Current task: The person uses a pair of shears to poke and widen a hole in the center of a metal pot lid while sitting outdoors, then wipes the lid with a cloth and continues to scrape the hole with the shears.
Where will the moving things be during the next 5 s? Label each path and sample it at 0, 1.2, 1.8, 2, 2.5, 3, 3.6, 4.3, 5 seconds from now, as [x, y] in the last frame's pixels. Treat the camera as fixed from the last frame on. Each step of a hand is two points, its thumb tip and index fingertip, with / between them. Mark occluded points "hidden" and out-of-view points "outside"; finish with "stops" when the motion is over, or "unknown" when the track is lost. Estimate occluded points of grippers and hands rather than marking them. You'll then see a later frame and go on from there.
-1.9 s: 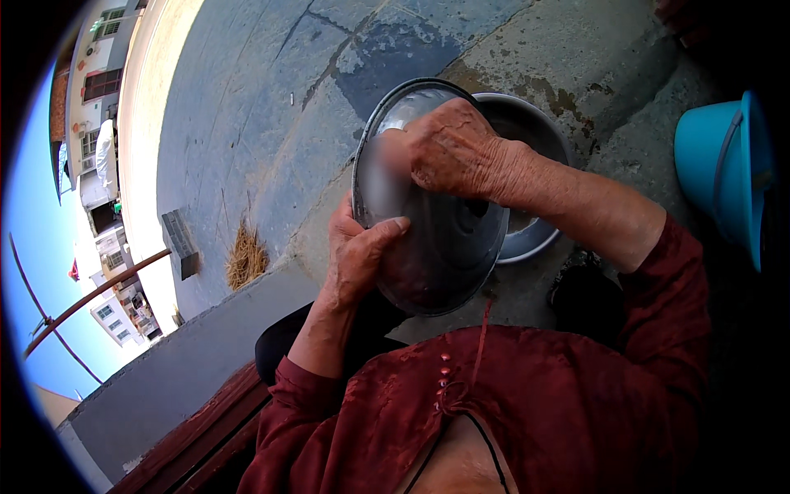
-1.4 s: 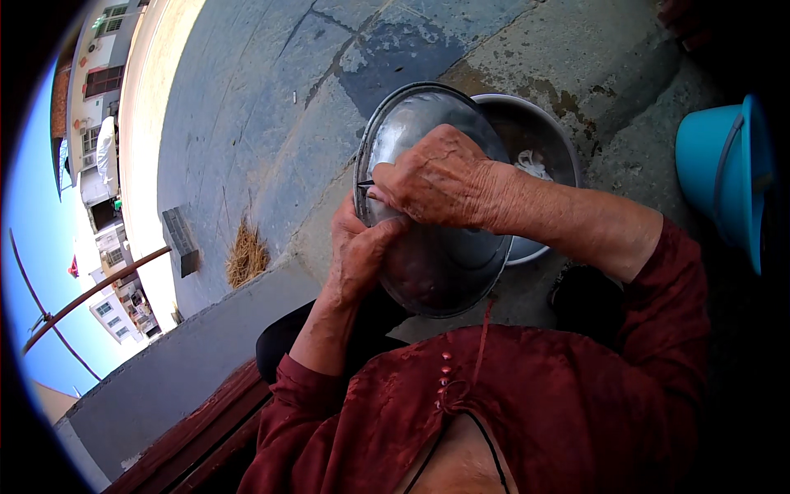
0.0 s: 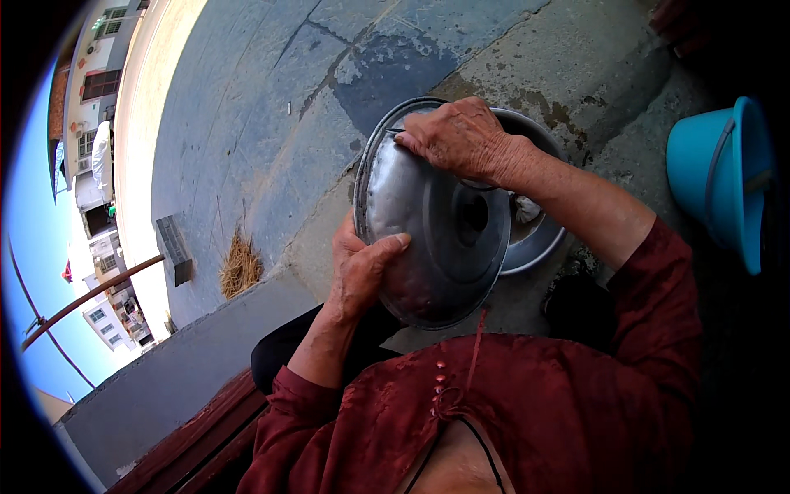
metal pot lid with black knob: [432, 214] [436, 216] [433, 214] [431, 216] [434, 216] [437, 222] [445, 226] [449, 224] [436, 253]
metal shears with loop handles: [452, 158] [450, 165] [457, 151] [460, 152] [468, 155] [455, 232] [482, 222] [582, 164] [557, 229]
round metal basin: [494, 191] [494, 191] [494, 191] [494, 191] [494, 191] [494, 191] [494, 191] [494, 191] [485, 220]
left hand: [405, 237]/[396, 199] [409, 244]/[397, 205] [408, 243]/[396, 204] [409, 246]/[397, 206] [413, 245]/[400, 206] [426, 248]/[414, 207] [430, 257]/[423, 211] [423, 247]/[413, 202] [409, 278]/[396, 239]
right hand: [399, 140]/[426, 137] [398, 154]/[419, 152] [404, 131]/[428, 129] [395, 160]/[414, 156] [425, 139]/[447, 138] [429, 221]/[446, 214] [434, 200]/[456, 192] [551, 136]/[565, 132] [538, 208]/[539, 204]

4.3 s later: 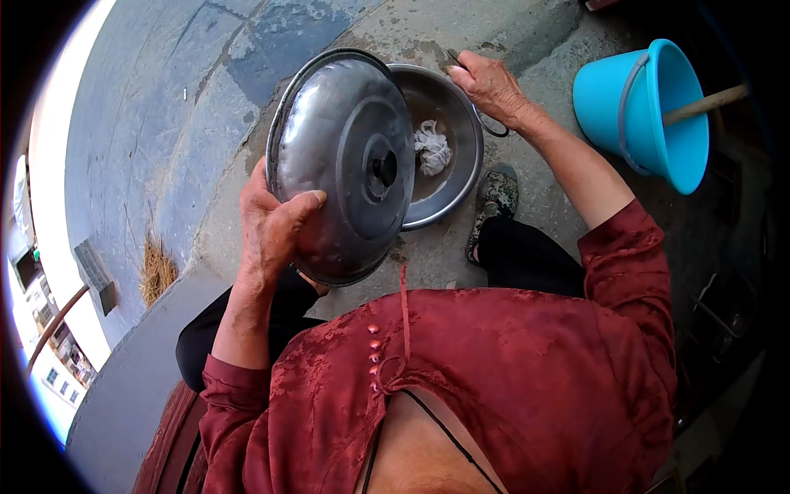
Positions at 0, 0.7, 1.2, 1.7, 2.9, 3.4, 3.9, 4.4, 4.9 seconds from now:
metal pot lid with black knob: [341, 167] [331, 199] [246, 224] [241, 193] [234, 211] [222, 215] [219, 209] [219, 201] [210, 177]
metal shears with loop handles: [478, 99] [461, 171] [382, 148] [366, 78] [304, 192] [255, 189] [227, 235] [238, 213] [258, 224]
round metal basin: [407, 147] [382, 170] [308, 166] [291, 165] stops
left hand: [316, 194]/[301, 152] [307, 230]/[289, 192] [235, 250]/[214, 231] [217, 204]/[205, 197] [207, 232]/[204, 217] [212, 252]/[204, 230] [228, 242]/[215, 227] [237, 224]/[219, 206] [247, 223]/[222, 211]
right hand: [442, 76]/[458, 72] [438, 153]/[439, 150] [362, 130]/[360, 125] [338, 68]/[347, 74] [226, 190]/[266, 184] [221, 171]/[222, 179] [211, 224]/[203, 218] [229, 203]/[205, 199] [245, 205]/[210, 201]

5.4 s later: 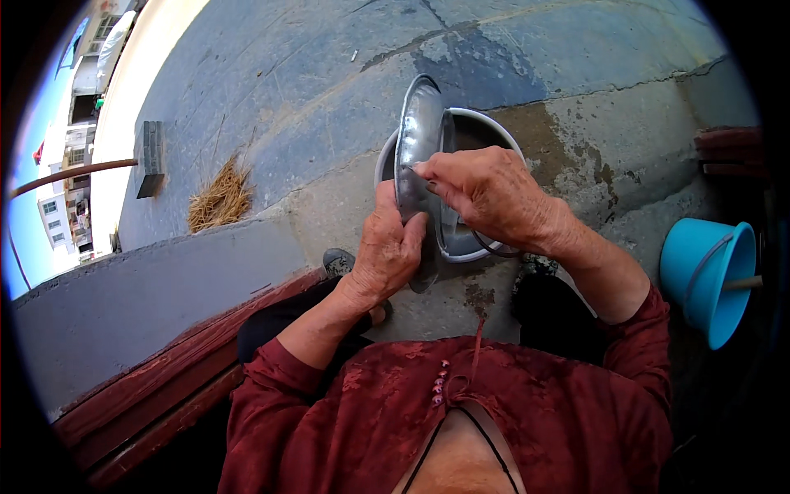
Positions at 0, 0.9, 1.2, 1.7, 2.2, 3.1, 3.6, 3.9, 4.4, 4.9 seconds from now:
metal shears with loop handles: [470, 216] [476, 217] [475, 223] [489, 212] [492, 188] [470, 166] [452, 205] [432, 200] [425, 199] [418, 196]
left hand: [418, 216]/[412, 187] [426, 218]/[417, 188] [431, 218]/[420, 187] [437, 218]/[422, 188] [432, 218]/[418, 189] [424, 219]/[417, 187] [411, 222]/[402, 183] [400, 226]/[392, 187] [385, 214]/[371, 180] [384, 214]/[368, 178]
right hand: [444, 181]/[439, 175] [445, 188]/[446, 187] [446, 188]/[449, 182] [448, 178]/[446, 179] [465, 144]/[458, 133] [445, 133]/[439, 127] [419, 169]/[409, 156] [400, 169]/[391, 158] [390, 159]/[387, 152] [386, 159]/[384, 155]

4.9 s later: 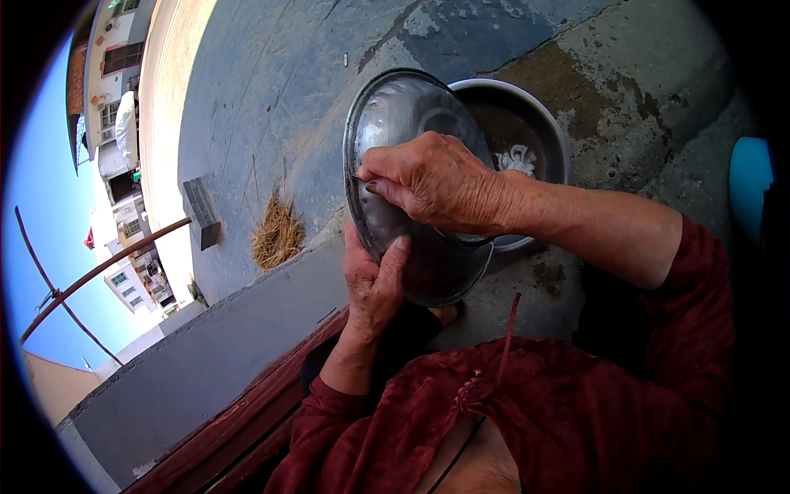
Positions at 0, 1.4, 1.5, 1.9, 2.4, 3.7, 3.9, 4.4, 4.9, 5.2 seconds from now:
metal shears with loop handles: [428, 211] [431, 241] [426, 240] [424, 219] [431, 227] [427, 210] [438, 233] [435, 230] [436, 231] [443, 242]
left hand: [402, 237]/[377, 201] [415, 229]/[387, 196] [415, 230]/[388, 197] [420, 229]/[391, 196] [422, 227]/[394, 194] [427, 225]/[399, 191] stops

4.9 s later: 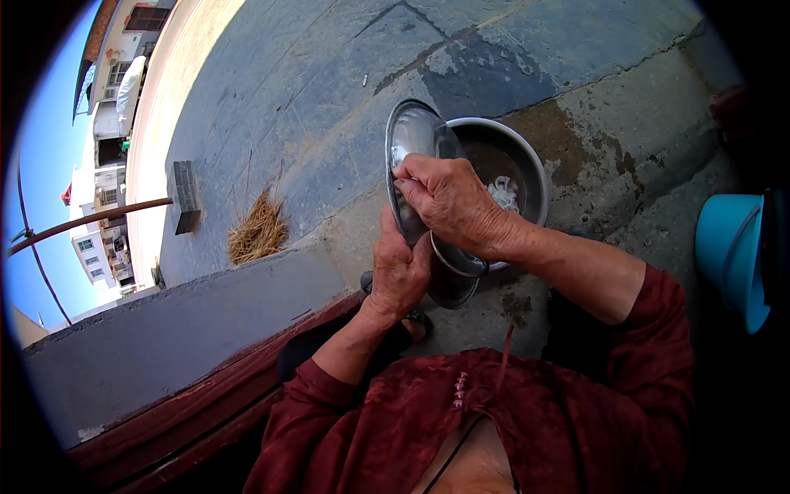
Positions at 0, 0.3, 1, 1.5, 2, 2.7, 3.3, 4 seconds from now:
metal shears with loop handles: [439, 232] [443, 243] [443, 247] [435, 226] [423, 236] [429, 253] [415, 220] [431, 241]
left hand: [429, 228]/[407, 193] [429, 228]/[410, 192] [429, 228]/[408, 194] [425, 227]/[408, 190] [417, 223]/[399, 192] [403, 232]/[391, 201] [412, 231]/[393, 198] [420, 224]/[400, 192]
right hand: [403, 175]/[407, 176] [407, 187]/[411, 182] [404, 187]/[409, 187] [399, 182]/[408, 180] [386, 176]/[396, 176] [405, 212]/[398, 201] [389, 176]/[397, 178] [399, 197]/[406, 196]

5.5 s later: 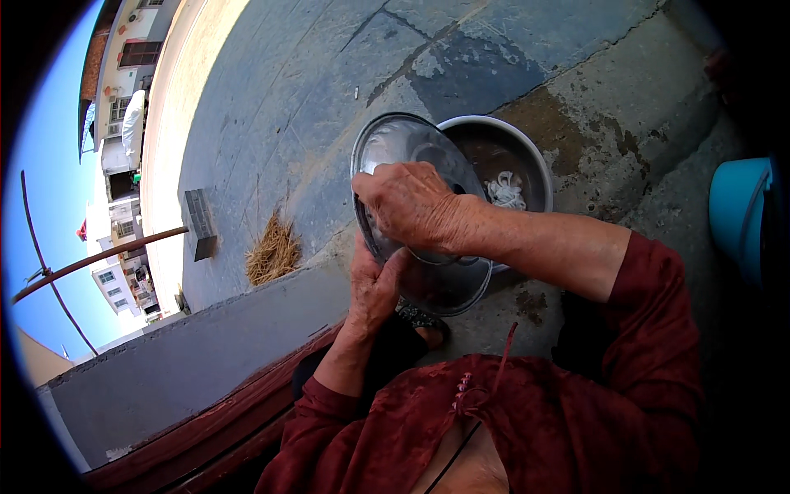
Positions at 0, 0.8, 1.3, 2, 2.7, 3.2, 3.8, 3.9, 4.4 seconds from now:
metal shears with loop handles: [413, 231] [411, 241] [422, 162] [427, 254] [411, 276] [419, 278] [424, 266] stops
left hand: [404, 251]/[386, 218] [401, 248]/[385, 219] [405, 246]/[389, 210] [398, 250]/[378, 226] [392, 248]/[381, 233] [398, 241]/[390, 229] [405, 235]/[394, 219] stops
right hand: [379, 198]/[379, 188] [382, 222]/[377, 209] [389, 173]/[385, 171] [388, 227]/[386, 219] [375, 247]/[379, 241] [374, 243]/[382, 240] [381, 232]/[384, 224] [386, 238]/[390, 233] [382, 233]/[389, 232]

